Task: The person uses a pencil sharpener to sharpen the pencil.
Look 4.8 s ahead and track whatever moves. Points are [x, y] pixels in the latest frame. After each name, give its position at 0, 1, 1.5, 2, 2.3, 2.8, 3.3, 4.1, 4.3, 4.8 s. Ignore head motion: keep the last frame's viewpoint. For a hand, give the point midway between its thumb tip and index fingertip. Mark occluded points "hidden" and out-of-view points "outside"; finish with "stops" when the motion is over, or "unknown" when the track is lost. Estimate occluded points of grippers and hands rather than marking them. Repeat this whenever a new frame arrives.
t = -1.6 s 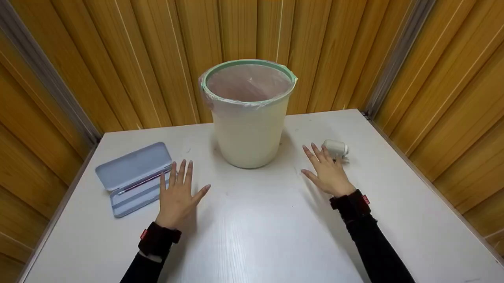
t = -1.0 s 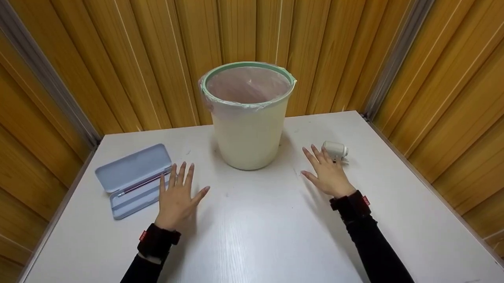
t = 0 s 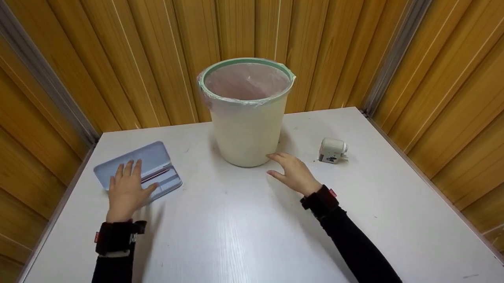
light blue pencil case: [140, 176] [140, 176] [138, 179] [147, 183] [153, 187] [173, 188] [209, 187] [243, 189] stops
red pencil: [145, 178] [145, 178] [143, 181] [152, 185] [158, 189] [178, 192] [211, 193] [246, 196] stops
left hand: [152, 177] [114, 206] [113, 210] [120, 212] [128, 216] [147, 217] [182, 210] [217, 212] [217, 212] [218, 199]
right hand: [271, 167] [195, 180] [181, 186] [191, 186] [199, 189] [218, 192] [252, 196] [286, 200] stops

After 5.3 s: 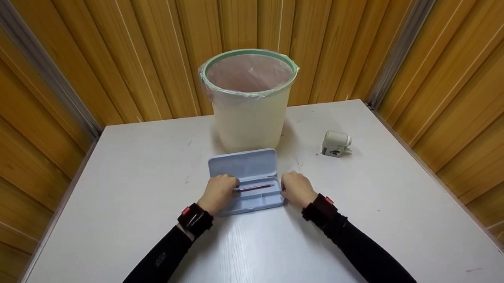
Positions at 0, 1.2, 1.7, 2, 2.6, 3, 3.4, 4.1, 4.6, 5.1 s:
red pencil: [248, 189] [246, 184] [241, 181] [241, 182] [242, 180] [245, 176] [247, 175] [258, 178] [268, 177] [275, 175]
white hand-crank pencil sharpener: [335, 144] [335, 144] [333, 144] [333, 144] [332, 146] [328, 154] [319, 164] [308, 175] stops
left hand: [241, 194] [234, 189] [231, 188] [230, 188] [228, 186] [230, 183] [234, 181] [245, 181] [254, 180] [263, 178]
right hand: [288, 194] [303, 164] [333, 139] [337, 140] [335, 144] [332, 152] [323, 162] [310, 176] stops

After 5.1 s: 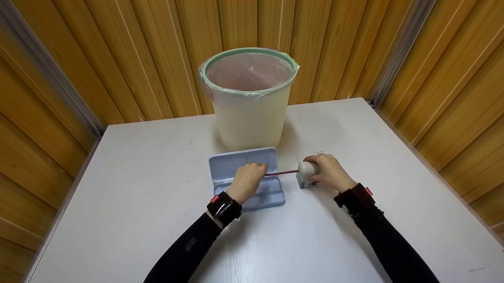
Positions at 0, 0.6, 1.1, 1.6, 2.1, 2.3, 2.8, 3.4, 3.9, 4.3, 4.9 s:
left hand: [263, 176] [268, 177] [272, 176] [280, 177] [279, 176] [281, 176] [310, 173] [316, 172] stops
right hand: [311, 175] [311, 174] [311, 174] [310, 174] [311, 174] [311, 175] [312, 172] [331, 179] [331, 179] [331, 181] [331, 184]

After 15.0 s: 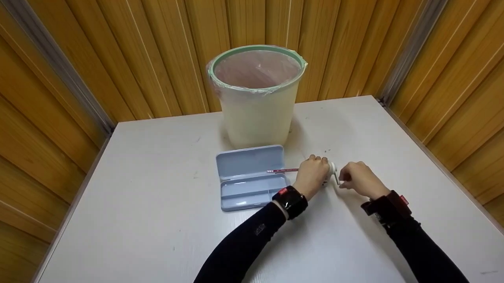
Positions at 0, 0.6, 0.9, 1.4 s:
right hand: [344, 188] [346, 182] [347, 176] [345, 165]

